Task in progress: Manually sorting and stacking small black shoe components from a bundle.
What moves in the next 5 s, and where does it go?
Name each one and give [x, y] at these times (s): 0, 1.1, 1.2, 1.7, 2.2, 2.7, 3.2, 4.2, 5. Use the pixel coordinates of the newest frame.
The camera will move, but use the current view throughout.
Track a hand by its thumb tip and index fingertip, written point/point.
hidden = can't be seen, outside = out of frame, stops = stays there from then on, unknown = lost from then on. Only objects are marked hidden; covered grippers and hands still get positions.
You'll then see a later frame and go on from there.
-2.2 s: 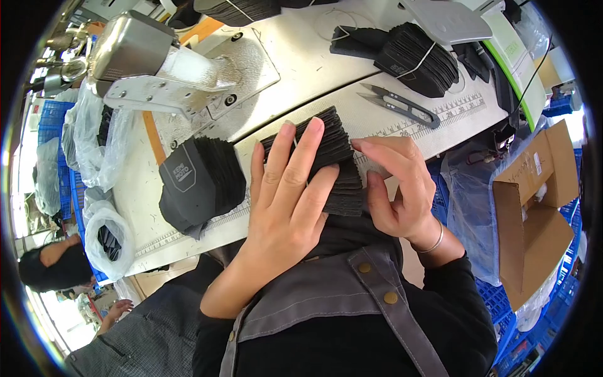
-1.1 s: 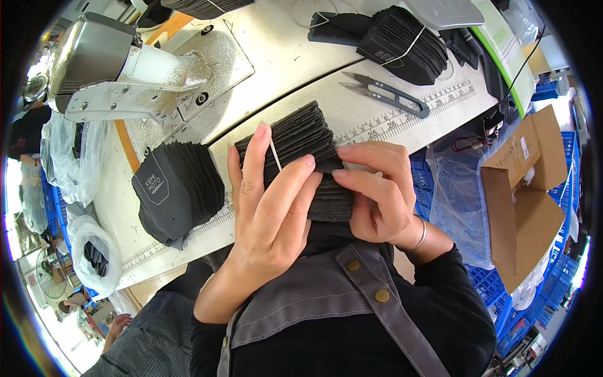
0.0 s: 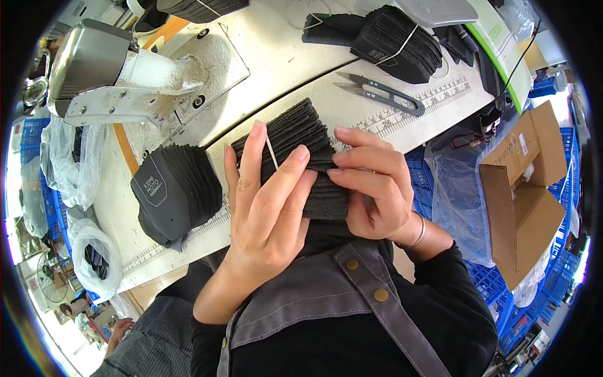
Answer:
left hand: [291, 194]/[302, 168] [310, 187]/[305, 172] [310, 188]/[306, 173] [295, 190]/[304, 172] [292, 189]/[301, 176] [294, 191]/[303, 178] [290, 192]/[301, 178] [291, 197]/[301, 176] [292, 203]/[305, 180]
right hand: [350, 181]/[336, 166] [360, 181]/[343, 173] [359, 181]/[342, 173] [357, 180]/[341, 171] [352, 185]/[338, 175] [352, 187]/[340, 176] [350, 187]/[340, 175] [351, 185]/[341, 177] [355, 187]/[340, 180]

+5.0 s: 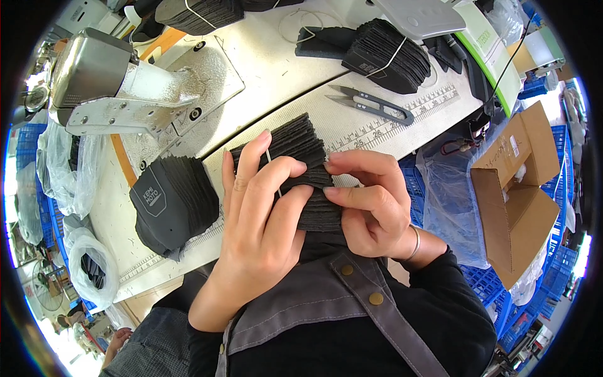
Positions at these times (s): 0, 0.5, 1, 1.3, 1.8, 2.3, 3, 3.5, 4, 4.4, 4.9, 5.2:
left hand: [287, 213]/[299, 191] [288, 220]/[301, 192] [288, 209]/[299, 189] [292, 198]/[312, 164] [285, 199]/[311, 167] [284, 204]/[303, 165] [288, 203]/[304, 170] [287, 209]/[304, 175] [285, 209]/[304, 177] [287, 212]/[304, 178] [287, 210]/[306, 176] [283, 209]/[303, 173]
right hand: [348, 196]/[333, 190] [355, 169]/[340, 163] [344, 176]/[321, 163] [345, 176]/[332, 161] [350, 175]/[340, 150] [346, 184]/[332, 166] [342, 182]/[332, 164] [345, 177]/[330, 175] [338, 188]/[331, 176] stops

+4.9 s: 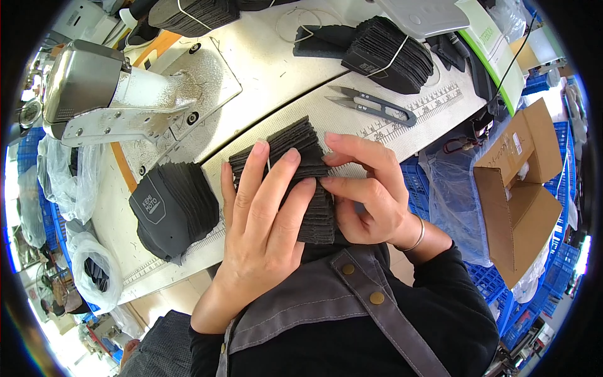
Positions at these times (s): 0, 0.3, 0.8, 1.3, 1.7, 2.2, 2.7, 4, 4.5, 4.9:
left hand: [287, 214]/[305, 180] [283, 213]/[302, 178] [282, 214]/[303, 180] [282, 216]/[304, 180] [283, 216]/[304, 180] [280, 211]/[301, 179] [272, 210]/[298, 173] [286, 211]/[302, 178] [280, 216]/[300, 181] [284, 212]/[302, 154]
right hand: [341, 189]/[331, 179] [340, 189]/[330, 179] [339, 188]/[329, 178] [339, 190]/[329, 180] [339, 190]/[329, 180] [338, 191]/[328, 179] [327, 188]/[324, 178] [341, 185]/[330, 179] [341, 174]/[329, 163] [343, 176]/[321, 166]

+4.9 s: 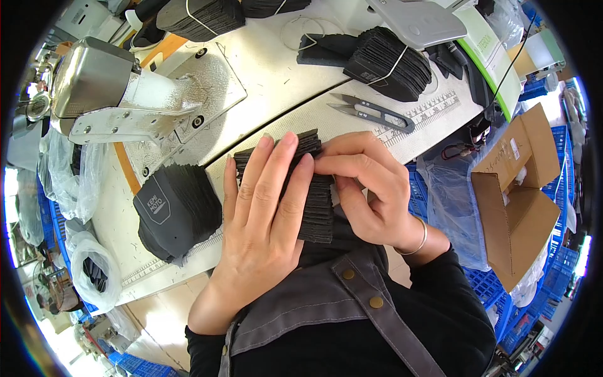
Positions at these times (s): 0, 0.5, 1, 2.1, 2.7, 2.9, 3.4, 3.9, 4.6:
left hand: [286, 215]/[306, 159] [284, 212]/[306, 161] [285, 207]/[298, 160] [283, 205]/[291, 158] [277, 211]/[292, 164] [277, 213]/[292, 162] [272, 213]/[289, 159] stops
right hand: [344, 180]/[323, 170] [346, 173]/[328, 161] [339, 183]/[324, 142] [326, 190]/[322, 158] [330, 187]/[323, 157] [329, 187]/[322, 158] [335, 180]/[317, 158] stops

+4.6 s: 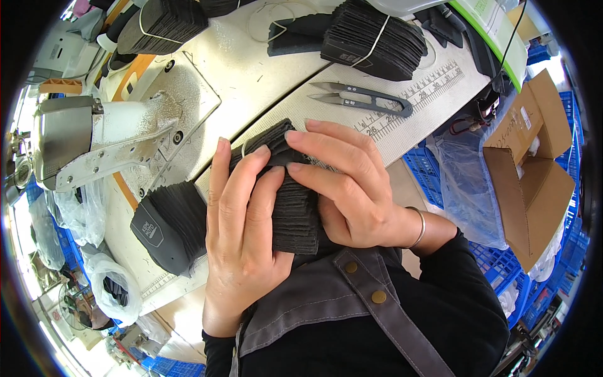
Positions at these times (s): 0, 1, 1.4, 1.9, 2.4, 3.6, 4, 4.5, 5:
rubber-banded bundle of black fabric shoe pieces: [269, 189] [270, 189] [270, 188] [270, 188] [269, 187] [265, 182] [120, 213] [128, 114] hidden
rubber-banded bundle of black fabric shoe pieces: [163, 25] [163, 25] [163, 25] [163, 25] [163, 25] [163, 25] [163, 25] [163, 25] [176, 25]
left hand: [263, 225]/[271, 169] [263, 224]/[270, 168] [263, 223]/[270, 167] [265, 222]/[272, 166] [269, 221]/[274, 167] [294, 197]/[240, 115] [139, 292]/[61, 226] [99, 102]/[116, 99] [98, 117]/[102, 105]
right hand: [325, 183]/[300, 163] [312, 187]/[300, 165] [311, 185]/[300, 164] [315, 183]/[300, 163] [316, 187]/[307, 165] [297, 223]/[264, 127] [336, 200]/[300, 126] [245, 106]/[227, 75] [188, 43]/[145, 18]

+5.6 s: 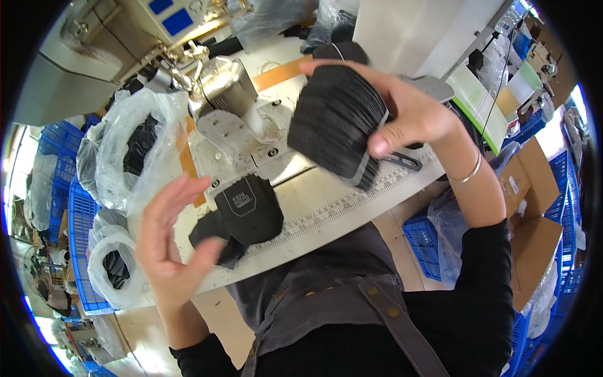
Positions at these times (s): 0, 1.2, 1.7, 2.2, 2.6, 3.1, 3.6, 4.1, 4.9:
rubber-banded bundle of black fabric shoe pieces: [337, 124] [336, 193] [331, 194] [331, 190] [327, 190] [325, 192] stops
left hand: [221, 242]/[183, 179] [343, 220]/[322, 148] [342, 218]/[324, 157] [344, 213]/[340, 167] [341, 209]/[344, 184] [335, 218]/[349, 206] [338, 219]/[348, 207] [341, 223]/[350, 211] [340, 220]/[349, 215]
right hand: [373, 159]/[310, 77] [357, 202]/[345, 147] [380, 207]/[383, 154] [366, 220]/[364, 184] [367, 229]/[369, 191] [360, 241]/[371, 196] [362, 242]/[367, 203] [360, 242]/[366, 223] [361, 248]/[359, 229]

